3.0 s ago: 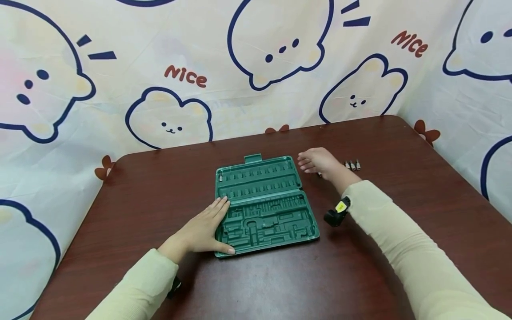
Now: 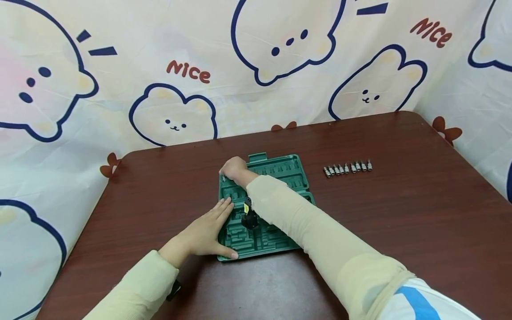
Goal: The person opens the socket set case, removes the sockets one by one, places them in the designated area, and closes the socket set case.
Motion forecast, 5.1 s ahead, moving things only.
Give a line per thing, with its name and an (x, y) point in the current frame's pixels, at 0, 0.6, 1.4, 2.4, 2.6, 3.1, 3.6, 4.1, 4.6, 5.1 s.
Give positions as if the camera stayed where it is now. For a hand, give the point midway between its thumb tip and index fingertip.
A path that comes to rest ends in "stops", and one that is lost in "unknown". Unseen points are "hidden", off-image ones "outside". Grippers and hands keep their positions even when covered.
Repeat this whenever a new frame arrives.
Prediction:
small silver bit socket: (224, 177) (230, 169) (256, 165) (324, 162) (338, 159) (371, 159) (378, 165) stops
right hand: (215, 172) (225, 160) (251, 157) (318, 154) (332, 151) (365, 152) (371, 157) stops

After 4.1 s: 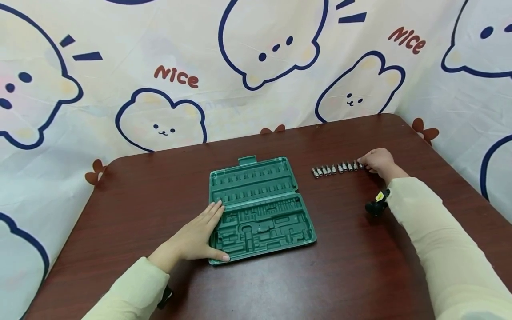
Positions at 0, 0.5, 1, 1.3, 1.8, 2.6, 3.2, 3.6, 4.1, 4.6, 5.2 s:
right hand: (354, 161) (354, 161) (355, 161) (357, 160) (341, 157) (284, 162) (281, 156) (284, 153) (284, 153) (289, 162) (295, 185)

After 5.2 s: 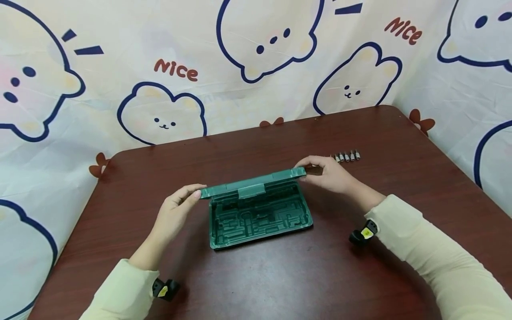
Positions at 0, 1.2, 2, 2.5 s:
left hand: (198, 189) (229, 235) (262, 229) (262, 228)
right hand: (292, 174) (296, 218) stops

